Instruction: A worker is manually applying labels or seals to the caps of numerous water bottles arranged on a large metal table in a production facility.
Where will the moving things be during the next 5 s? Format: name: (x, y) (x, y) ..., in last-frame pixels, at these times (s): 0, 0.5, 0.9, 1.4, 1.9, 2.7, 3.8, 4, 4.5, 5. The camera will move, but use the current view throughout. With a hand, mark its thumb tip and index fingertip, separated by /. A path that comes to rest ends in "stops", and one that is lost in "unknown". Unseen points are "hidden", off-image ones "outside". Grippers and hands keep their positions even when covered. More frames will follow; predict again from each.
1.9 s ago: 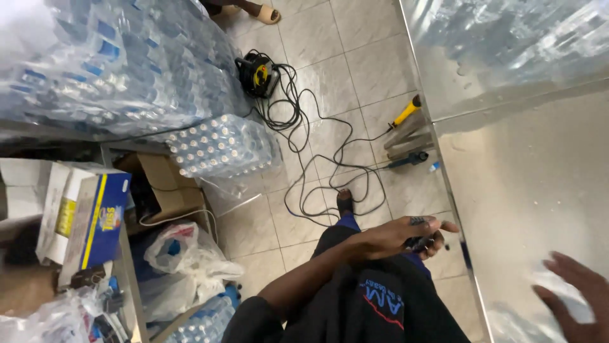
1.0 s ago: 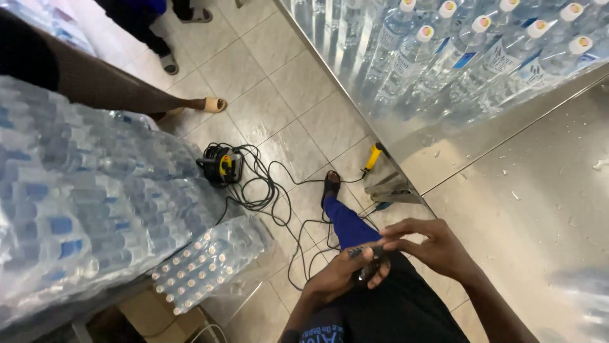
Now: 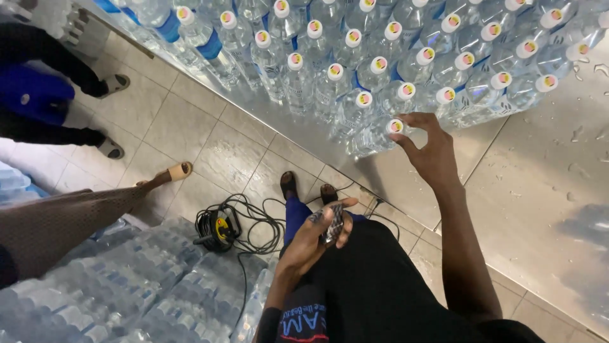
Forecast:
bunch of clear printed cap seals: (331, 223) (295, 183) (290, 191) (296, 167) (345, 157) (337, 156) (343, 154) (357, 152) (377, 165) (363, 157)
clear plastic cap seal: hidden hidden (311, 186) (442, 175) (453, 88) stops
clear plastic cap seal: hidden hidden hidden hidden hidden hidden hidden hidden (407, 138) (580, 64)
left hand: (329, 208)/(353, 200) (303, 171)/(327, 178) (302, 188)/(319, 201) (307, 156)/(327, 171) (353, 141)/(374, 149) (343, 142)/(364, 146) (355, 139)/(379, 145) (371, 139)/(396, 143) (397, 159)/(403, 179) (374, 139)/(393, 152)
right hand: (392, 135)/(406, 122) (316, 178)/(326, 158) (311, 192)/(320, 174) (453, 181)/(456, 175) (461, 92)/(454, 77) (453, 104)/(458, 89) (442, 110)/(445, 83) (418, 135)/(429, 107) (393, 162)/(391, 144) (558, 88)/(551, 91)

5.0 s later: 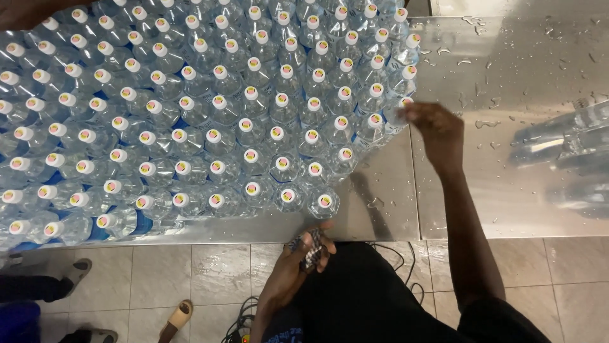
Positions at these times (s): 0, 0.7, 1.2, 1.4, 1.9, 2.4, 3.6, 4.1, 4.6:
bunch of clear printed cap seals: (310, 250) (308, 245) (304, 250) (300, 252) (311, 247) (308, 257) (295, 261) (292, 263) (297, 259)
clear plastic cap seal: (402, 113) (409, 93) (399, 101) (398, 90) stops
clear plastic cap seal: hidden hidden hidden hidden hidden (325, 221) (377, 114) stops
left hand: (307, 234)/(332, 225) (303, 230)/(326, 222) (299, 232)/(323, 222) (296, 235)/(320, 222) (314, 236)/(336, 231) (313, 240)/(335, 235) (296, 245)/(319, 232) (293, 248)/(315, 232) (298, 243)/(322, 226)
right hand: (410, 114)/(407, 117) (418, 99)/(412, 92) (404, 112)/(410, 98) (407, 110)/(413, 86) (340, 226)/(329, 206) (336, 219)/(325, 208) (376, 129)/(375, 88) (375, 127)/(367, 107) (365, 143)/(356, 118)

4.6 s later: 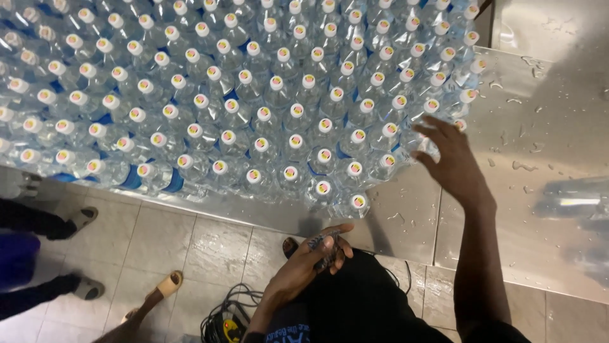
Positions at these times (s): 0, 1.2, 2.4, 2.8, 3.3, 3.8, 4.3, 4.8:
bunch of clear printed cap seals: (324, 252) (337, 250) (337, 245) (351, 243) (372, 246) (352, 247) (354, 245) (344, 249)
clear plastic cap seal: hidden hidden hidden hidden (384, 231) (476, 77) (469, 93) (468, 93)
left hand: (331, 236)/(353, 226) (344, 231)/(364, 230) (344, 224)/(361, 225) (360, 224)/(379, 223) (383, 230)/(400, 237) (361, 228)/(379, 226) (362, 226)/(381, 224) (352, 229)/(371, 225)
right hand: (412, 157)/(409, 131) (491, 79)/(490, 70) (470, 76)/(477, 56) (409, 188)/(403, 171) (390, 233)/(381, 213) (483, 78)/(485, 67) (464, 103)/(471, 95) (467, 106)/(480, 78)

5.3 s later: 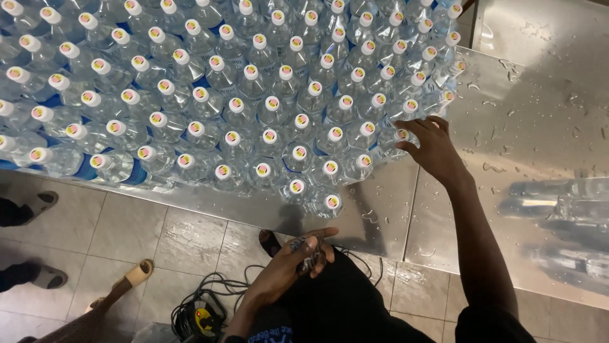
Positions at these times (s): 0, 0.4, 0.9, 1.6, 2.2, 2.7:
bunch of clear printed cap seals: (306, 256) (309, 250) (322, 252) (305, 256) (308, 253) (318, 245)
clear plastic cap seal: hidden hidden (334, 228) (411, 102) (411, 104) (406, 109)
left hand: (317, 238)/(339, 231) (317, 230)/(340, 222) (330, 232)/(351, 232) (308, 238)/(334, 230) (311, 235)/(337, 229) (321, 228)/(345, 226)
right hand: (397, 144)/(394, 126) (388, 160)/(389, 139) (342, 236)/(336, 219) (414, 96)/(410, 91) (412, 113)/(406, 96) (335, 234)/(332, 212)

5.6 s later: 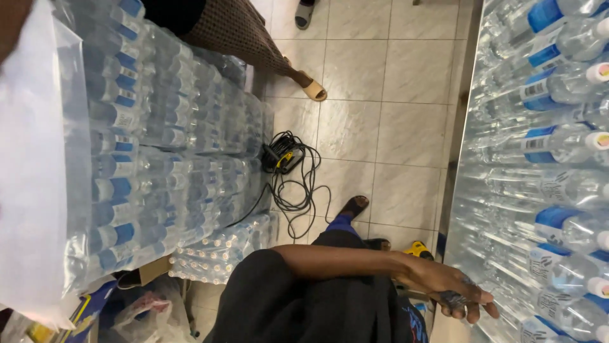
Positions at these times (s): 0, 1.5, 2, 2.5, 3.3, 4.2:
bunch of clear printed cap seals: (454, 299) (454, 306) (434, 285) (414, 300) (389, 317) (468, 326)
left hand: (481, 292)/(497, 315) (483, 304)/(499, 324) (441, 297)/(443, 303) (389, 307)/(385, 298) (382, 327)/(384, 314) outside/(468, 342)

